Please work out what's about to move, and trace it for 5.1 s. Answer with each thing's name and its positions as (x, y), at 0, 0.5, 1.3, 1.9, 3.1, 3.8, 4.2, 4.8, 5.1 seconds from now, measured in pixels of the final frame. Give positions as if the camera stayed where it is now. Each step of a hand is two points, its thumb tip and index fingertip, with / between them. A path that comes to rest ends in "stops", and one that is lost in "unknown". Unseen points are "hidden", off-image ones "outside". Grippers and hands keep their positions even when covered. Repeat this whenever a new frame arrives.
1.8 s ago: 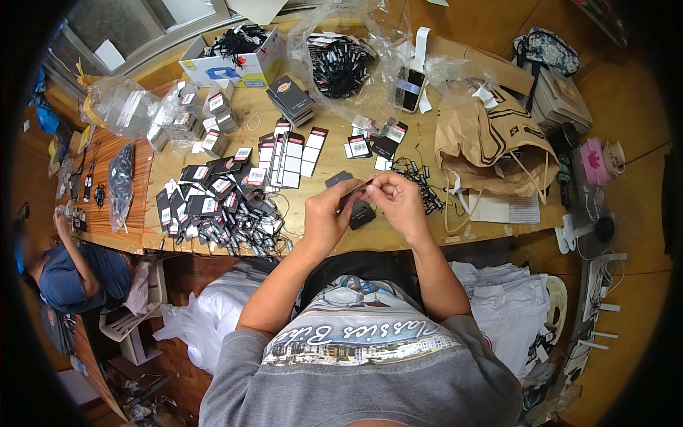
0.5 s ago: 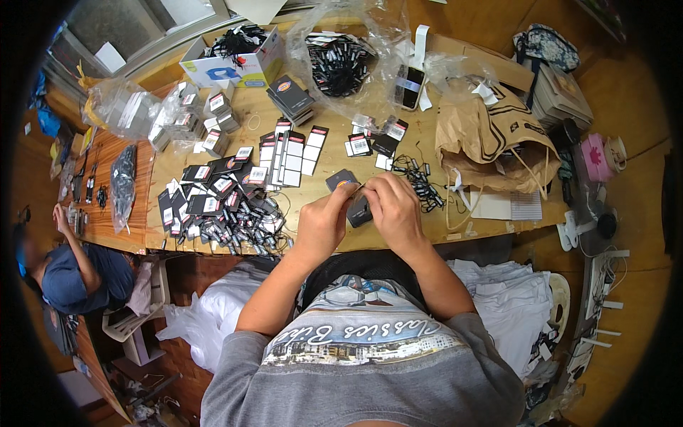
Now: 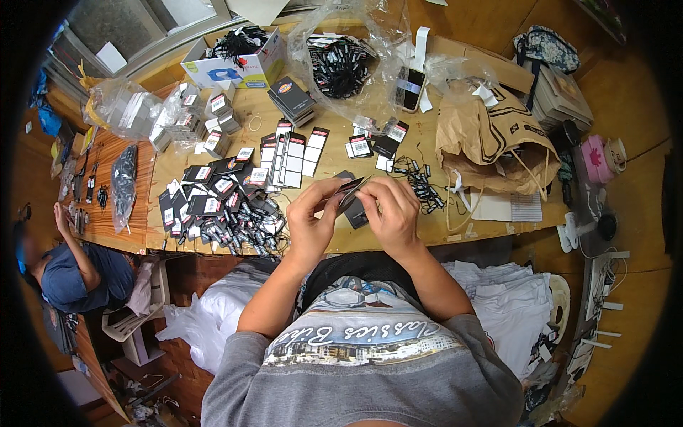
hang tag bundle with barcode label and cord: (348, 192) (355, 192) (339, 215) (322, 211) (326, 214) (336, 237) (331, 216) (339, 217) (341, 227)
left hand: (338, 196)/(341, 181) (336, 206)/(351, 191) (331, 187)/(332, 188) (331, 199)/(332, 189) (350, 204)/(348, 195) (348, 206)/(341, 202) (351, 206)/(341, 201) (357, 208)/(342, 210) (337, 173)/(336, 163)
right hand: (361, 194)/(369, 190) (363, 198)/(368, 191) (357, 211)/(356, 206) (367, 200)/(362, 184) (372, 198)/(367, 197) (371, 198)/(367, 198) (372, 197)/(366, 198) (372, 201)/(369, 199) (365, 206)/(360, 205)

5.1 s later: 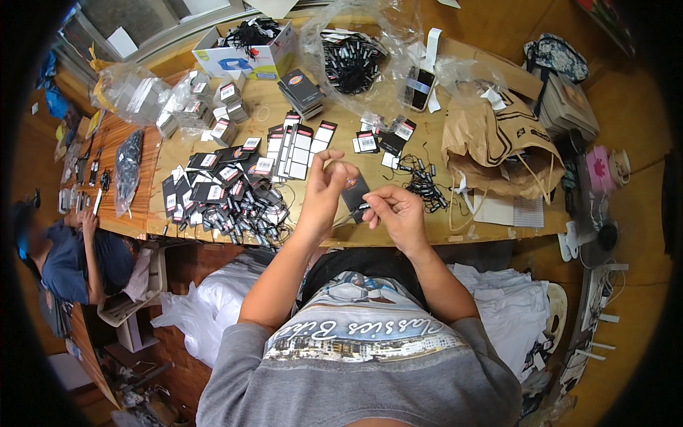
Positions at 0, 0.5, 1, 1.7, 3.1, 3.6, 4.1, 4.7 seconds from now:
hang tag bundle with barcode label and cord: (344, 220) (339, 220) (282, 183) stops
left hand: (344, 165)/(343, 156) (321, 155)/(343, 154) (320, 278)/(320, 260) (289, 333)/(286, 330) (291, 324)/(293, 311) (297, 308)/(298, 300) (286, 321)/(286, 314) (294, 293)/(296, 285)
right hand: (370, 199)/(365, 198) (341, 214)/(342, 211) (276, 142)/(279, 123) (378, 299)/(381, 292) (382, 280)/(377, 271) (410, 301)/(409, 285) (449, 265)/(451, 263) (414, 331)/(413, 312)

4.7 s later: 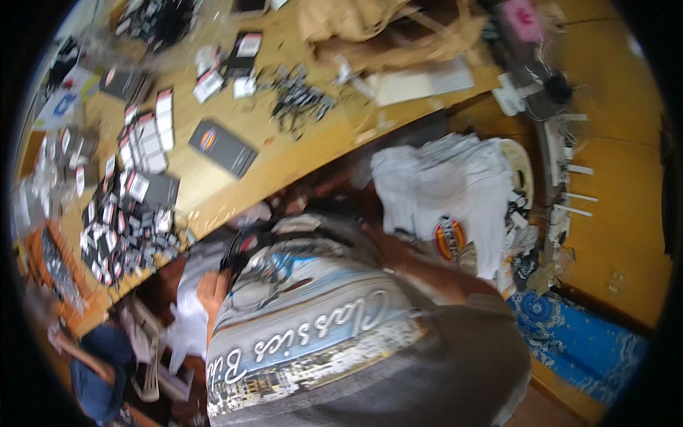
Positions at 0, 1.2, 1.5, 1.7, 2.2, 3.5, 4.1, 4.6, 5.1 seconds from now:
black Dickies hang tag set: (223, 147) (223, 147) (223, 147) (223, 147) (227, 147) (191, 142) (217, 158) (214, 148) (220, 153)
black tag cord with plastic seal: hidden hidden hidden hidden hidden hidden (292, 53) (256, 70) (243, 113)
left hand: (232, 280)/(228, 273) (262, 284)/(257, 273) (250, 247)/(246, 240) (177, 129)/(178, 119) (180, 97)/(170, 96) (175, 139)/(179, 131) (209, 154)/(207, 142) (205, 148)/(207, 136) (215, 142)/(219, 133)
right hand: (375, 245)/(363, 227) (374, 232)/(368, 225) (374, 234)/(362, 224) (316, 165)/(306, 151) (242, 147)/(205, 122) (227, 89)/(233, 81) (295, 47)/(295, 44) (256, 75)/(259, 68) (253, 107)/(244, 104)

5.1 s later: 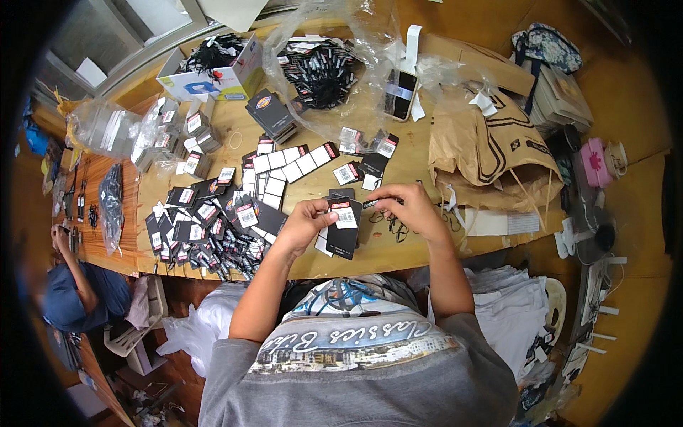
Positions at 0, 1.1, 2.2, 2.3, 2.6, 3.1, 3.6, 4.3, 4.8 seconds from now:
black Dickies hang tag set: (343, 227) (320, 207) (325, 209) (326, 209) (326, 208) (327, 202) (331, 206) (328, 209) (330, 212)
black tag cord with plastic seal: (370, 204) (341, 198) (343, 197) (344, 198) (342, 197) hidden hidden hidden hidden
left hand: (339, 215)/(344, 210) (315, 201)/(310, 187) (327, 215)/(326, 198) (328, 216)/(327, 199) (326, 214)/(326, 197) (321, 214)/(319, 192) (326, 220)/(329, 198) (319, 217)/(320, 206) (321, 222)/(324, 213)
right hand: (380, 204)/(373, 197) (345, 197)/(341, 188) (340, 205)/(345, 203) (340, 205)/(344, 203) (340, 202)/(344, 200) (341, 205)/(347, 200) (341, 208)/(347, 204) (336, 217)/(342, 212) (337, 217)/(345, 213)

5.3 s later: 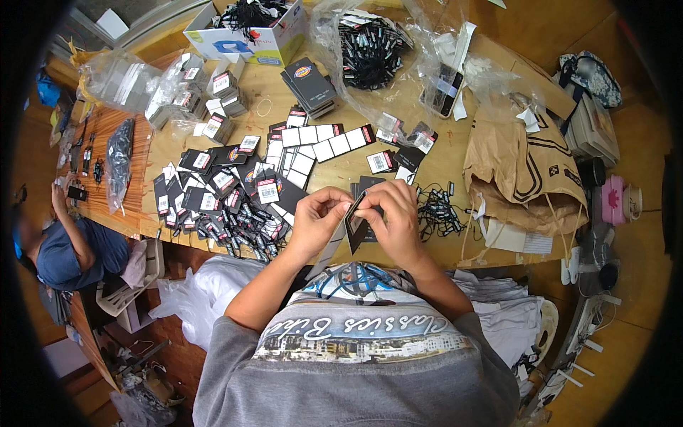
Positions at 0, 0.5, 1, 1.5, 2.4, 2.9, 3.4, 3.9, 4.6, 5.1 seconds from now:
black Dickies hang tag set: (353, 219) (335, 179) (344, 230) (352, 204) (337, 225) (340, 217) (328, 228) (288, 236) (208, 193) (251, 138)
black tag cord with plastic seal: hidden (382, 212) (377, 215) (374, 214) (371, 219) (349, 230) (343, 227) (316, 225) hidden hidden
left hand: (349, 206)/(351, 202) (319, 193)/(315, 196) (357, 213)/(364, 209) (359, 216)/(359, 193) (360, 224)/(363, 200) (325, 165)/(342, 153) (327, 197)/(356, 197) (240, 223)/(258, 210) (213, 165)/(219, 141) (348, 139)/(351, 126)
right hand: (359, 212)/(370, 207) (391, 218)/(387, 213) (386, 213)/(381, 204) (383, 214)/(379, 206) (380, 217)/(376, 212) (360, 228)/(354, 222) (351, 227)/(347, 222) (324, 226)/(317, 215) (372, 208)/(378, 174) (370, 199)/(378, 180)

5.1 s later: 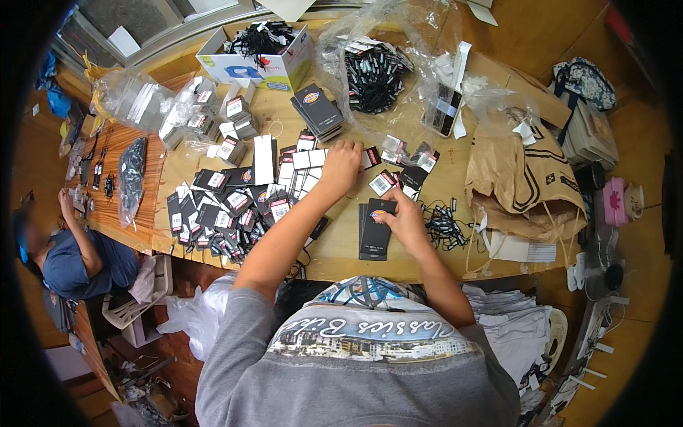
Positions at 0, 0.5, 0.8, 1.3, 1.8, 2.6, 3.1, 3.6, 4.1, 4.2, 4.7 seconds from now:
black Dickies hang tag set: (264, 161) (264, 161) (264, 161) (273, 162) (240, 173) (250, 180) stops
black Dickies hang tag set: (378, 226) (374, 210) (374, 213) (386, 223) (386, 230) (350, 234) (368, 241) (362, 235) (389, 233) (385, 235) (354, 222)
black tag cord with plastic seal: hidden hidden hidden hidden hidden hidden hidden (452, 202) (419, 217) (418, 219) (428, 220)
left hand: (354, 161)/(357, 149) (358, 184)/(355, 179) (356, 194)/(357, 192) (272, 152)/(252, 141) (228, 175)/(232, 161) (339, 214)/(347, 213) (363, 227)/(365, 222) (357, 221)/(359, 216) (392, 223)/(398, 216) (388, 225)/(393, 220) (357, 216)/(359, 213)
right hand: (377, 217)/(384, 199) (388, 197)/(394, 173) (390, 202)/(391, 193) (404, 211)/(407, 206) (402, 215)/(405, 204) (383, 186)/(397, 176) (376, 224)/(381, 216) (457, 202)/(459, 202) (411, 217)/(408, 208) (407, 220)/(408, 213) (427, 232)/(427, 221)

